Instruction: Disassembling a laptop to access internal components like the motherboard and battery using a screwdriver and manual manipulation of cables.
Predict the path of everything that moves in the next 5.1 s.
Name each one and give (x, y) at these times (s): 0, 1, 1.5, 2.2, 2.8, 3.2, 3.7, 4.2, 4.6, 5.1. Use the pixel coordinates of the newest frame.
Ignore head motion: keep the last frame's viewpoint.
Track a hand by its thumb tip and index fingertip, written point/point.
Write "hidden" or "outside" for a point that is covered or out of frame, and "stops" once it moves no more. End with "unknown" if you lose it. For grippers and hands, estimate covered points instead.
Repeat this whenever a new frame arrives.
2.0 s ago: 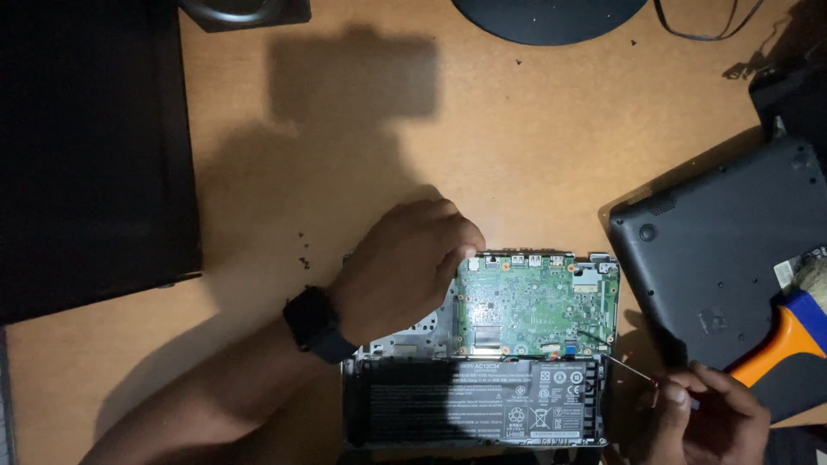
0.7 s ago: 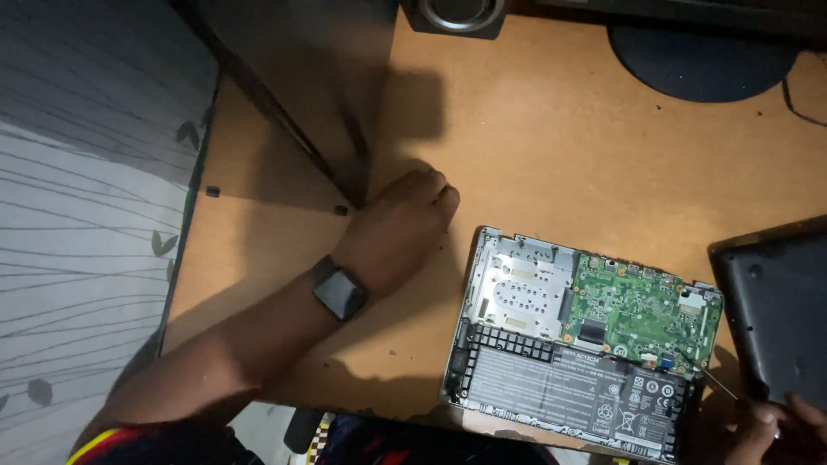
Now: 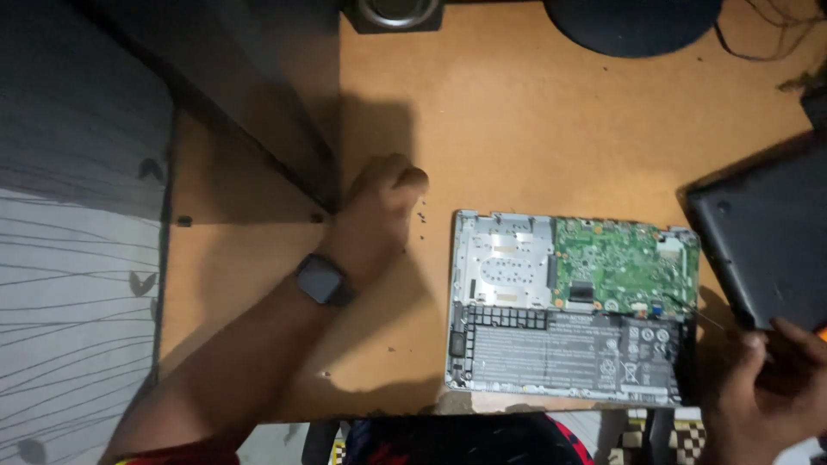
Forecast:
red-handled screwdriver: (747, 341) (585, 364) (587, 360) (591, 352) (601, 314) (696, 244) (674, 223) (677, 222) (674, 224) (670, 227)
left hand: (400, 214)/(409, 209) (523, 331)/(533, 339) (533, 328)/(536, 332) (528, 330)/(542, 330) (526, 334)/(545, 282) (513, 357)/(531, 322) (531, 313)/(546, 302) (527, 313)/(542, 298) (534, 303)/(544, 294) (529, 308)/(540, 296)
right hand: (759, 336)/(782, 328) (605, 377)/(594, 364) (604, 375)/(589, 361) (599, 360)/(608, 343) (609, 313)/(607, 299) (708, 241)/(725, 230) (668, 228)/(684, 210) (670, 228)/(689, 209) (659, 236)/(685, 208) (654, 238)/(679, 210)

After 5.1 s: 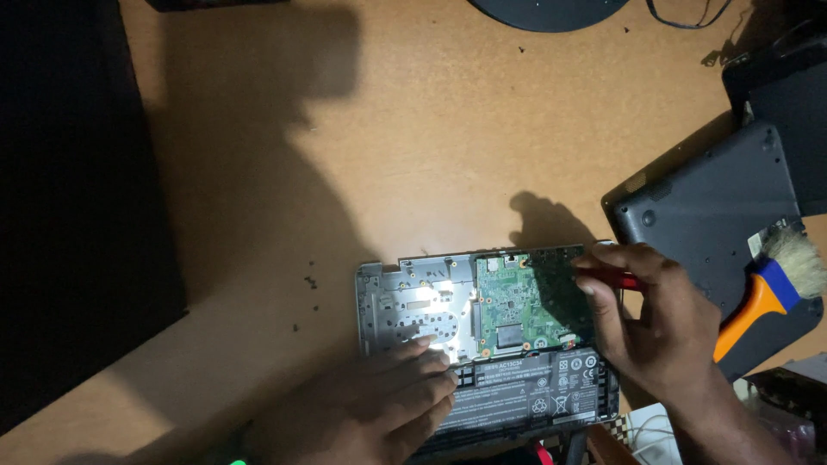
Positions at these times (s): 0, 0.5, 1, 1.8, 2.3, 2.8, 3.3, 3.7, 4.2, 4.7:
red-handled screwdriver: (597, 274) (580, 274) (565, 271) hidden hidden hidden hidden hidden hidden hidden
left hand: (445, 417)/(458, 389) (446, 417)/(456, 389) (443, 423)/(454, 403) (435, 424)/(449, 396) (421, 435)/(441, 422) (423, 439)/(443, 427) (436, 450)/(442, 436) (332, 382)/(322, 390) (255, 318)/(276, 298) (300, 298)/(295, 296)
right hand: (580, 285)/(607, 253) (549, 282)/(567, 259) (545, 283)/(557, 260) (560, 315)/(555, 286) (553, 302)/(553, 290) (616, 309)/(563, 309) (574, 304)/(556, 289) (567, 275)/(563, 286) (583, 291)/(528, 251) (583, 302)/(531, 255)

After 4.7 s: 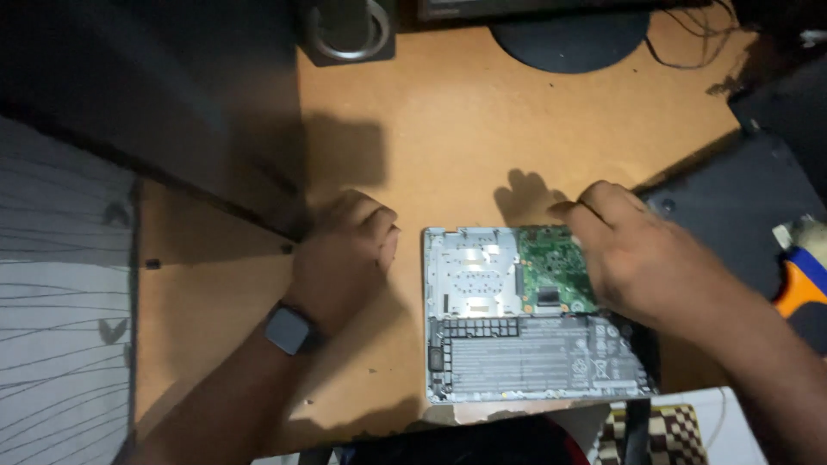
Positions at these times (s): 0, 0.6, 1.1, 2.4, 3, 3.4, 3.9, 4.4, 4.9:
red-handled screwdriver: hidden hidden (699, 301) (713, 326) (709, 329) (715, 331) (710, 329) (702, 321) (693, 318)
left hand: (393, 232)/(389, 233) (397, 235)/(390, 243) (396, 239)/(390, 243) (559, 332)/(573, 279) (508, 307)/(529, 261) (431, 255)/(431, 244) (414, 262)/(430, 240) (394, 242)/(402, 218) (375, 246)/(384, 230)
right hand: (607, 249)/(563, 219) (622, 258)/(567, 208) (703, 309)/(709, 286) (719, 323)/(731, 305) (711, 322)/(723, 308) (715, 325)/(729, 311) (713, 324)/(724, 307) (707, 317)/(722, 302) (700, 315)/(710, 296)

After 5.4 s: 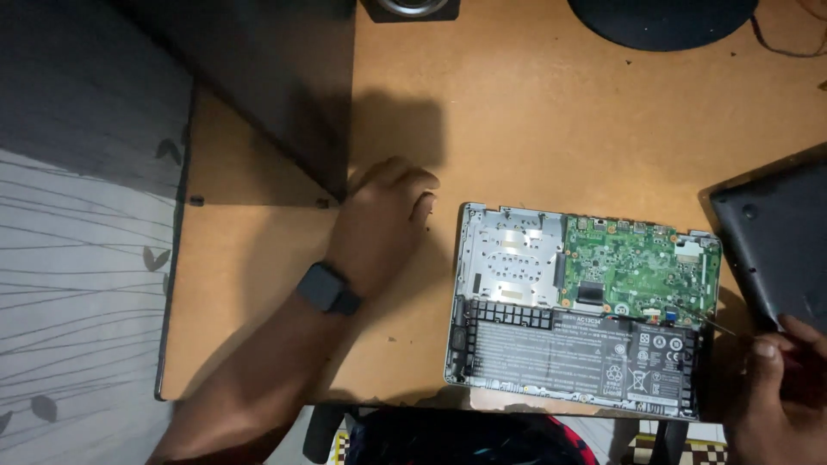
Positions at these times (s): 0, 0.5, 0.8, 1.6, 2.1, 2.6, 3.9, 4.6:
red-handled screwdriver: (757, 341) (776, 354) (786, 386) (564, 356) (585, 384) (608, 382) (611, 376) (615, 389)
tiny black screw: hidden hidden hidden (506, 305) (533, 345) (538, 357) stops
left hand: (422, 199)/(428, 202) (429, 196)/(434, 201) (447, 222)/(451, 217) (497, 300)/(502, 291) (521, 336)/(528, 334) (529, 358)/(536, 354) (525, 351)/(537, 338) (525, 351)/(541, 333)
right hand: (760, 339)/(786, 322) (790, 352)/(814, 337) (814, 401)/(815, 382) (574, 383)/(587, 364) (593, 401)/(604, 384) (578, 383)/(584, 367) (561, 366)/(571, 360) (561, 368)/(575, 364)

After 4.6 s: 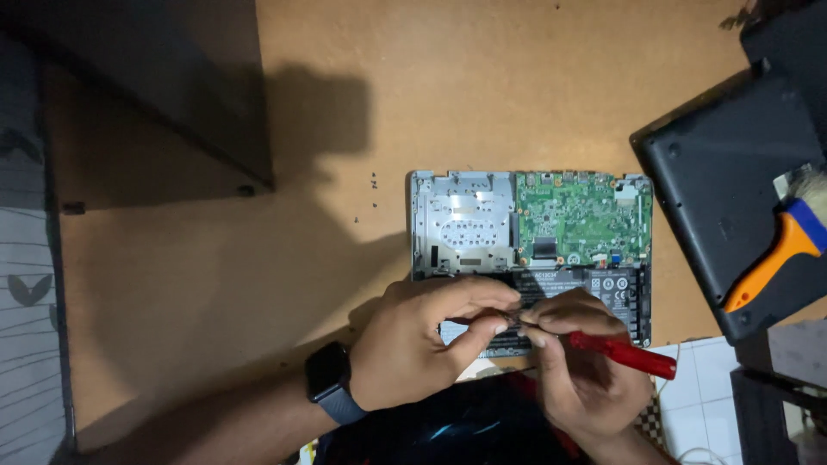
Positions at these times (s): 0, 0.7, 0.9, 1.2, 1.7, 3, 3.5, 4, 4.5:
red-handled screwdriver: (589, 341) (597, 186) (588, 186) (585, 185) (576, 196) (550, 196) (543, 194) (541, 188) (559, 182)
tiny black screw: (513, 319) (544, 201) (537, 200) (535, 200) (534, 208) hidden hidden hidden hidden
left hand: (499, 320)/(512, 299) (482, 320)/(488, 313) (481, 323)/(491, 309) (485, 324)/(493, 310) (499, 308)/(510, 293) (563, 213)/(565, 205) (556, 205)/(604, 139) (552, 209)/(589, 169) (501, 139)/(545, 67)
right hand: (535, 330)/(547, 323) (556, 205)/(556, 197) (551, 204)/(553, 196) (548, 203)/(549, 197) (539, 210)/(545, 202) (558, 216)/(577, 188) (579, 209)/(582, 197) (569, 227)/(556, 186) (575, 226)/(549, 201)

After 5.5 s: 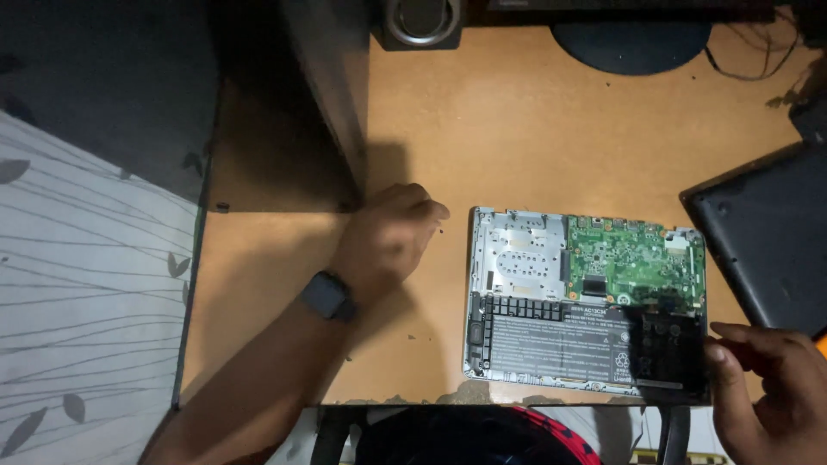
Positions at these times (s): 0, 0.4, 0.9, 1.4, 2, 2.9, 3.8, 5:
red-handled screwdriver: (715, 340) (684, 340) (685, 344) (673, 343) (667, 372) (589, 371) (608, 365) (621, 273)
tiny black screw: hidden hidden hidden hidden hidden (555, 341) (551, 349) (581, 277)
left hand: (426, 223)/(443, 220) (415, 226)/(437, 223) (428, 217)/(441, 217) (439, 217)/(449, 223) (519, 307)/(521, 307) (547, 334)/(550, 342) (543, 344)/(550, 342) (522, 296)/(540, 283)
right hand: (712, 349)/(722, 327) (686, 343)/(688, 333) (686, 349)/(688, 336) (675, 345)/(675, 332) (648, 372)/(650, 364) (585, 385)/(595, 362) (567, 361)/(592, 352) (594, 281)/(606, 267)

